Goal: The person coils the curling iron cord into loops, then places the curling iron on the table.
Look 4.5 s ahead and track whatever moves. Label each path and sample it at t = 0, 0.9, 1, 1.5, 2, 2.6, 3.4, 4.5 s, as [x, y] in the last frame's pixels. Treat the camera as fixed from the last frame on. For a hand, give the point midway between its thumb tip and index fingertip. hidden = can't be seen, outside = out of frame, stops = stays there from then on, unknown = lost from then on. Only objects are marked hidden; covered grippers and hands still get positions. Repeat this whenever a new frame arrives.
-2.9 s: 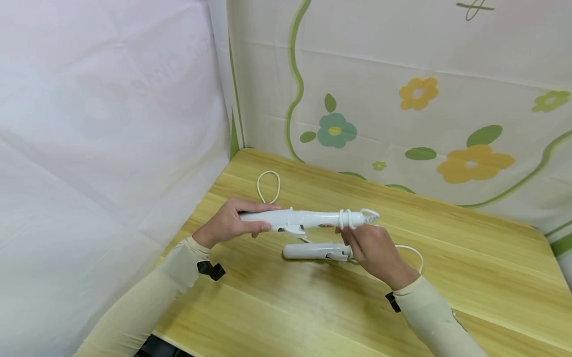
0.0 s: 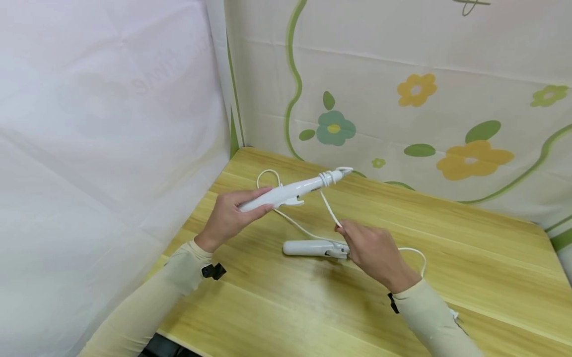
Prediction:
white curling iron with cord: [295, 190] [309, 247] [311, 241] [302, 201] [294, 192] [304, 248] [310, 230] [290, 192]
left hand: [270, 201] [273, 242] [274, 236] [271, 211] [268, 204] [273, 247] [275, 229] [269, 203]

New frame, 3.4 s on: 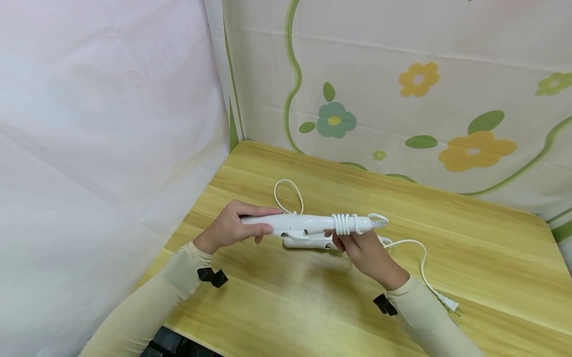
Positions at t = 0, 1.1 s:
white curling iron with cord: [310, 224] [290, 186]
left hand: [275, 223] [269, 197]

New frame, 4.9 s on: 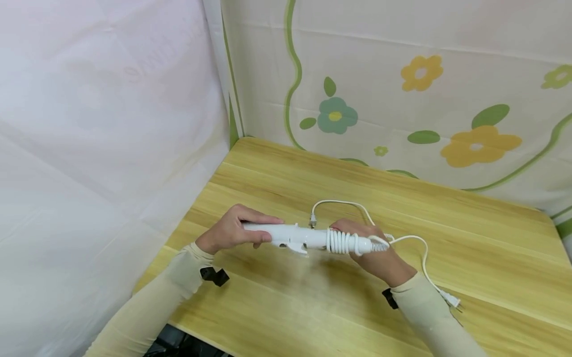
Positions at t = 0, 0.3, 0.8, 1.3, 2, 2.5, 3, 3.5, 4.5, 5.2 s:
white curling iron with cord: [314, 239] [314, 221] [309, 203] [306, 216] [312, 257] [316, 236] [314, 219] [302, 199] [307, 255] [313, 246]
left hand: [274, 233] [277, 220] [280, 210] [282, 222] [280, 250] [279, 234] [281, 223] [275, 210] [280, 251] [274, 240]
right hand: [335, 237] [330, 237] [335, 234] [343, 228] [338, 236] [331, 237] [327, 238] [332, 237] [328, 243] [322, 248]

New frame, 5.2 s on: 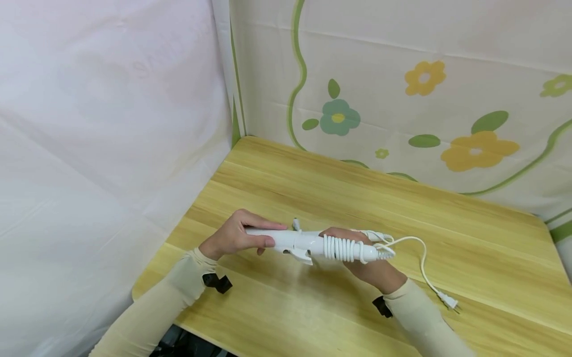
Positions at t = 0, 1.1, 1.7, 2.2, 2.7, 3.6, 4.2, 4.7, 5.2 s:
white curling iron with cord: [317, 245] [310, 210] [314, 252] [319, 261] [322, 219] [320, 242] [322, 272] [320, 258] [319, 222]
left hand: [279, 238] [284, 218] [288, 250] [283, 250] [285, 224] [296, 243] [288, 258] [285, 246] [284, 224]
right hand: [326, 247] [340, 230] [335, 246] [334, 250] [335, 240] [338, 251] [333, 261] [324, 250] [328, 246]

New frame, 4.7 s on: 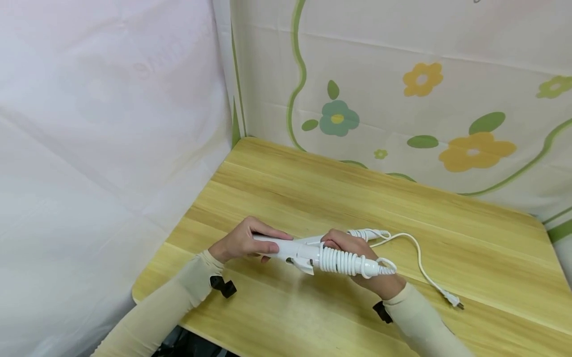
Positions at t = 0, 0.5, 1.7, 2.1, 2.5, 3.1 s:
white curling iron with cord: [319, 257] [318, 222] [320, 254] [321, 259] [318, 236] [321, 195]
left hand: [284, 245] [284, 223] [298, 253] [296, 253] [298, 235] [305, 196]
right hand: [323, 249] [327, 245] [333, 257] [326, 246] [327, 222] [330, 191]

